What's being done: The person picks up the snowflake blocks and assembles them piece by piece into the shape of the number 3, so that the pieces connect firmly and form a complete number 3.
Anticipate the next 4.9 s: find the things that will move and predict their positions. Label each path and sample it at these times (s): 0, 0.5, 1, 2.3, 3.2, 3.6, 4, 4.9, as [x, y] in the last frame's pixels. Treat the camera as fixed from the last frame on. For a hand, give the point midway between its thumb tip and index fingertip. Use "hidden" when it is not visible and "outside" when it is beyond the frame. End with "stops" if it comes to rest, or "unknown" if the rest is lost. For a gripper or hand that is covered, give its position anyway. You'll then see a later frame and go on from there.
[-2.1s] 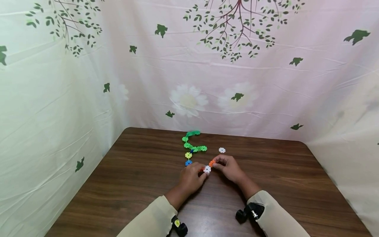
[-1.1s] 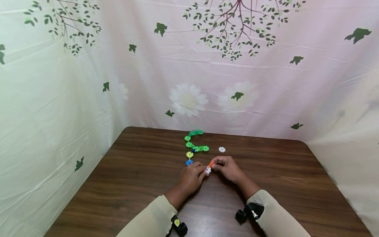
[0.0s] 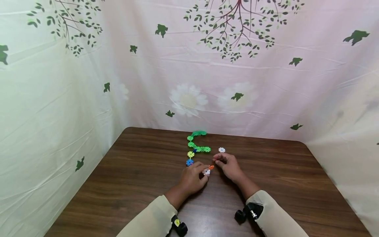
white snowflake block: [221, 150] [221, 150] [222, 150] [222, 150] [223, 152] [222, 154] [219, 159] [216, 165]
right hand: [217, 162] [221, 158] [223, 154] [224, 150] [225, 150] [223, 154] [222, 161] [219, 166]

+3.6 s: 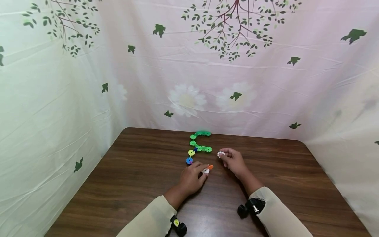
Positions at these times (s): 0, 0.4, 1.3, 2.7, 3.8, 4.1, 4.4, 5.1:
white snowflake block: [221, 154] [218, 159] [215, 165] stops
left hand: [211, 171] [212, 171] [212, 171] [212, 173] [204, 160] [199, 154] [195, 149] [195, 147]
right hand: [222, 154] [221, 160] [218, 166] [218, 166] [221, 160] [222, 158] [221, 155] [217, 151]

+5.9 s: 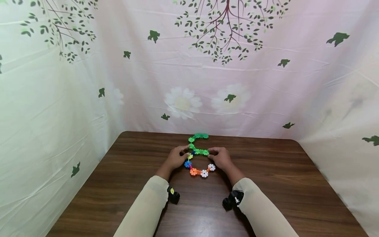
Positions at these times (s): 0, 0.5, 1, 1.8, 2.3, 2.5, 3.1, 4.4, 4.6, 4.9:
orange snowflake block: [208, 170] [209, 171] [211, 172] [223, 169] hidden hidden hidden hidden hidden [224, 158]
white snowflake block: [211, 167] [212, 167] [214, 168] [222, 165] [223, 165] [223, 165] [224, 164] [224, 162] [223, 161] [221, 155]
right hand: [211, 154] [210, 154] [211, 153] [214, 152] [214, 151] [210, 154] [201, 162] [199, 168] [199, 169] [204, 168]

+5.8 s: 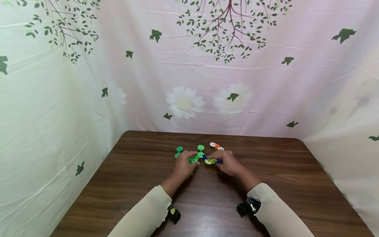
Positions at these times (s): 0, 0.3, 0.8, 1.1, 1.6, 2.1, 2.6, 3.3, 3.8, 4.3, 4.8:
multicolored snowflake block chain: [204, 157] [205, 158] [205, 161] [206, 161] [205, 161] [205, 161] [206, 161] [206, 160] [209, 156] [212, 156] [212, 155]
orange snowflake block: [217, 146] [216, 146] [217, 147] [217, 147] [217, 147] [216, 147] [217, 147] [215, 146] [207, 142] [200, 143] [197, 144]
white snowflake block: [213, 144] [212, 145] [212, 145] [213, 145] [213, 145] [212, 145] [212, 146] [210, 145] [202, 143] [197, 146] [196, 146]
left hand: [201, 159] [203, 162] [202, 161] [201, 154] [202, 150] [203, 151] [205, 152] [204, 153] [203, 153] [204, 158] [204, 159]
right hand: [215, 162] [216, 163] [214, 167] [215, 162] [211, 161] [208, 161] [208, 164] [209, 164] [215, 158] [217, 153] [215, 156]

